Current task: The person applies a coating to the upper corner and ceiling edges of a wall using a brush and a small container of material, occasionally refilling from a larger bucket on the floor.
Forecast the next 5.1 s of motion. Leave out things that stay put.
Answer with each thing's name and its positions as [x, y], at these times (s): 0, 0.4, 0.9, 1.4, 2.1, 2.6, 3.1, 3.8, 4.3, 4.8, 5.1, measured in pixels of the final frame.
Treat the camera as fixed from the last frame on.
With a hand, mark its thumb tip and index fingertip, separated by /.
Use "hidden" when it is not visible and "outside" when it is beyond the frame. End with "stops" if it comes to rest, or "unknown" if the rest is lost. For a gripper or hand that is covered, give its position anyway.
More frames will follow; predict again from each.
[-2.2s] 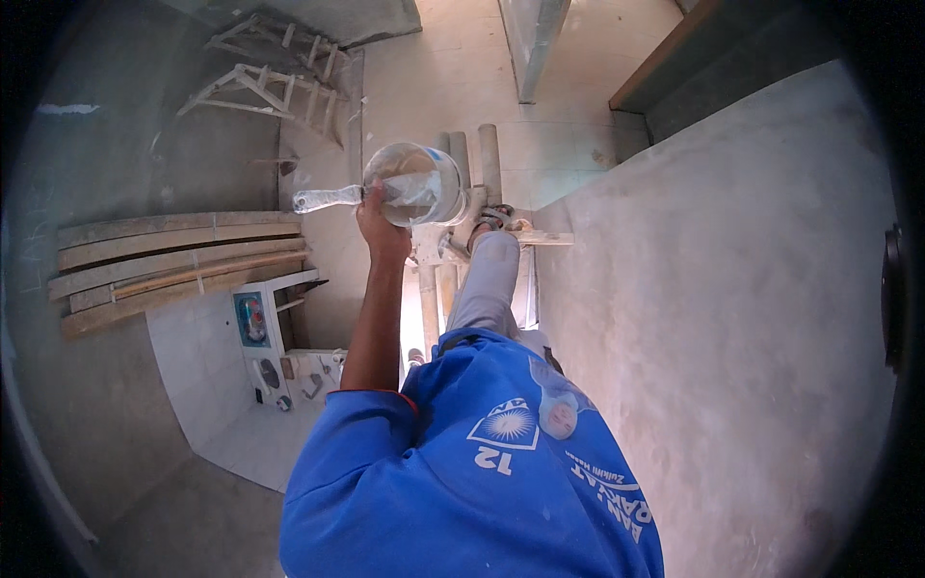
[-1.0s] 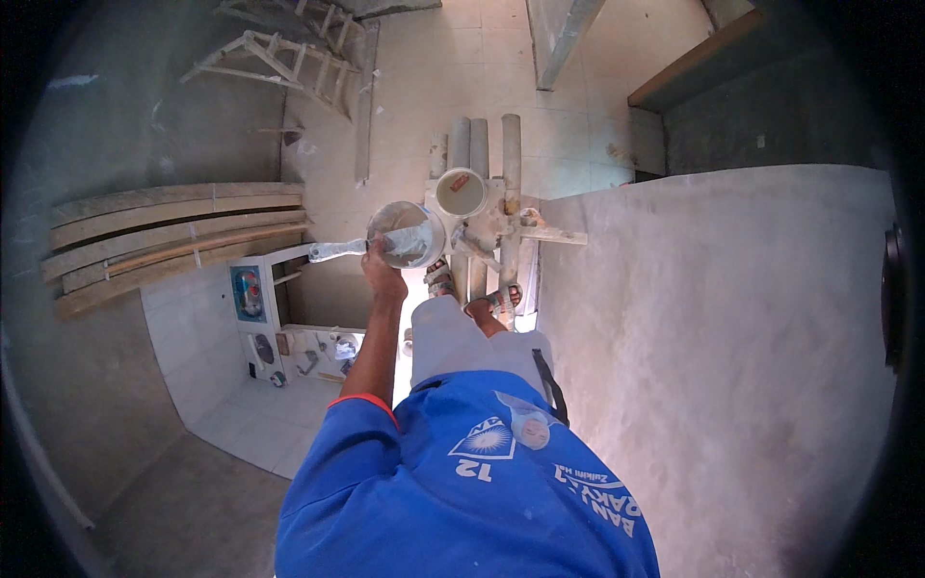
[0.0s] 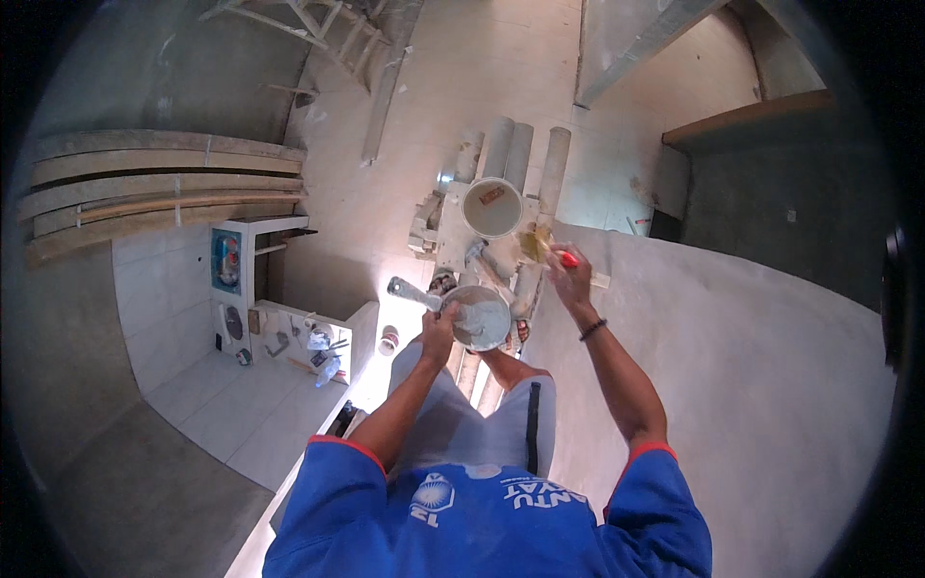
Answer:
small plaster tub with putty knife: [476, 318] [479, 319] [490, 302] [475, 302] [478, 301] [480, 305] [472, 307] [573, 323] [814, 502] hidden hidden
red-handled paintbrush: [549, 251] [504, 216] [522, 206] [497, 215] [508, 220] [503, 203] [495, 202] [779, 563] hidden hidden hidden
left hand: [456, 302]/[460, 303] [462, 302]/[456, 299] [464, 293]/[462, 287] [455, 290]/[457, 291] [458, 288]/[457, 292] [459, 294]/[456, 295] [454, 295]/[459, 292] [578, 296]/[581, 285] unknown
right hand: [551, 258]/[553, 252] [507, 223]/[506, 214] [513, 186]/[516, 186] [499, 202]/[497, 197] [507, 216]/[511, 209] [498, 214]/[498, 198] [490, 206]/[494, 198] [771, 559]/[777, 552] unknown

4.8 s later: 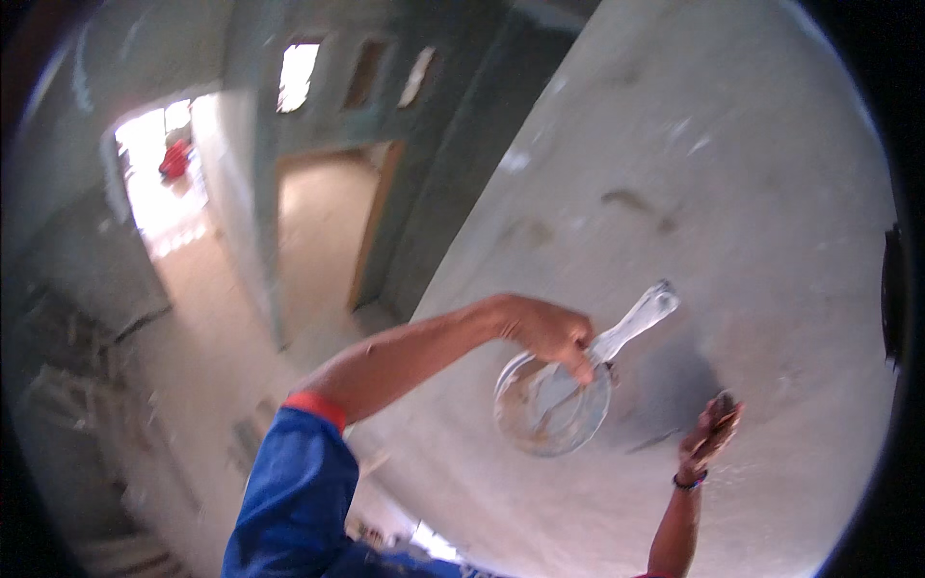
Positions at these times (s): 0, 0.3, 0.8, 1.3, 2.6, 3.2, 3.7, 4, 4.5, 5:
small plaster tub with putty knife: [552, 402] [611, 335] [622, 325] [623, 338] stops
red-handled paintbrush: [720, 412] [726, 414] [825, 263] hidden hidden hidden hidden hidden hidden hidden
left hand: [583, 387]/[595, 377] [644, 318]/[652, 325] [662, 303]/[662, 316] [657, 309]/[655, 321] [653, 314]/[657, 324] [653, 311]/[661, 320] stops
right hand: [706, 423]/[734, 407] [715, 419]/[736, 402] [819, 274]/[847, 255] unknown

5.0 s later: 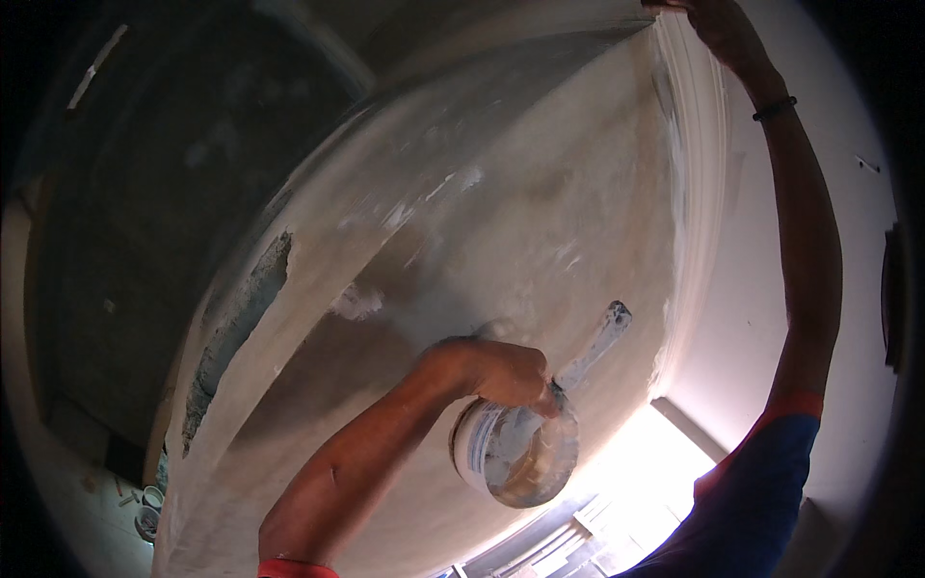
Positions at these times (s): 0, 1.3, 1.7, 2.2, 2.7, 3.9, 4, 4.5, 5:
red-handled paintbrush: [662, 4] [641, 3] [632, 4] [626, 9] [637, 4] hidden hidden [677, 24] [673, 36]
right hand: [689, 5]/[676, 1] outside/[659, 4] [625, 2]/[655, 5] [620, 6]/[647, 2] [642, 1]/[668, 1] outside outside [682, 43]/[684, 19] [680, 56]/[685, 37]

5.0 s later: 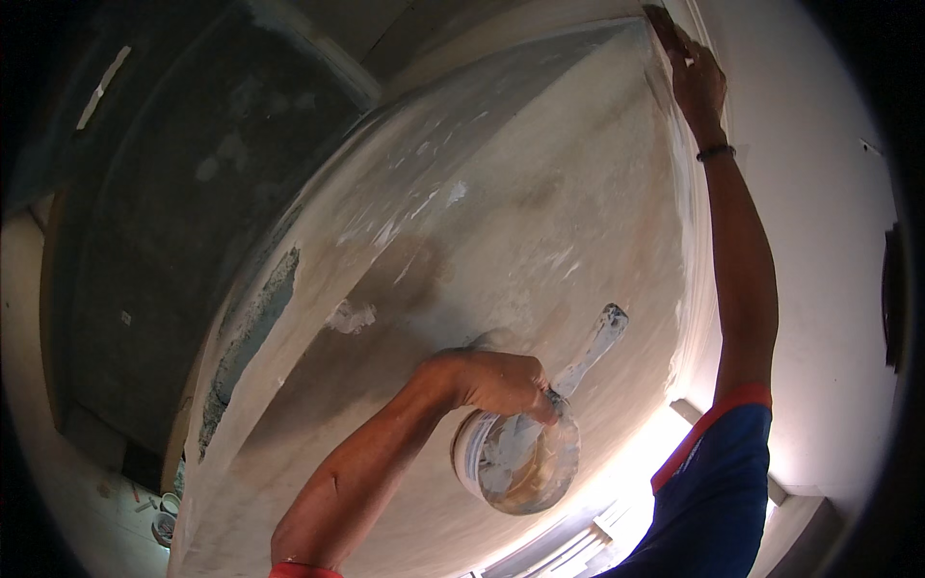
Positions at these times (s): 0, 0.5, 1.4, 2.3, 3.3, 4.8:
red-handled paintbrush: [666, 32] [677, 14] [632, 5] [651, 13] [690, 28] [669, 19]
right hand: [676, 51]/[679, 31] [708, 31]/[705, 12] outside/[651, 4] [678, 14]/[657, 3] [703, 51]/[708, 27] [679, 41]/[685, 19]

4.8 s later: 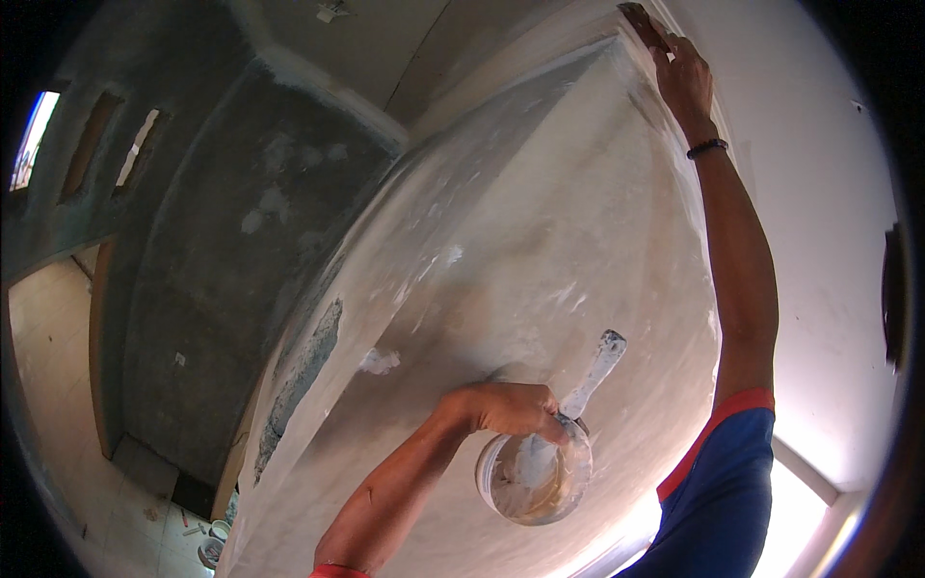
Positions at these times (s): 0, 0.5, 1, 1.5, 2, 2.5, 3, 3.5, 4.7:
red-handled paintbrush: [645, 27] [693, 88] outside [606, 11] outside [645, 0] [690, 72] [652, 11] outside
right hand: [658, 49]/[659, 23] [703, 103]/[705, 79] outside [604, 4]/outside outside [659, 17]/[668, 6] [698, 88]/[698, 70] [661, 34]/[668, 21] outside

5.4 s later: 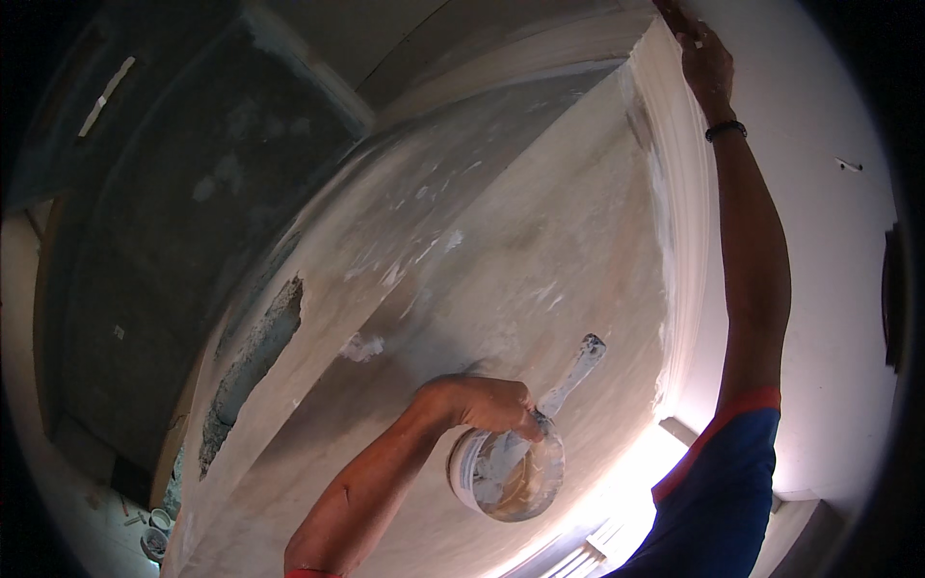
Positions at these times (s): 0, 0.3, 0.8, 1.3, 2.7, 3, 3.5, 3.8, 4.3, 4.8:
red-handled paintbrush: [675, 17] [668, 19] [698, 100] [681, 18] [649, 6] [647, 9] [640, 9] outside [673, 3] [675, 31]
right hand: [684, 33]/[690, 16] [676, 33]/[682, 17] [705, 116]/[707, 100] [702, 34]/[698, 20] [683, 14]/[663, 3] [680, 18]/[662, 5] [670, 9]/[647, 4] [710, 4]/outside outside [687, 52]/[694, 33]

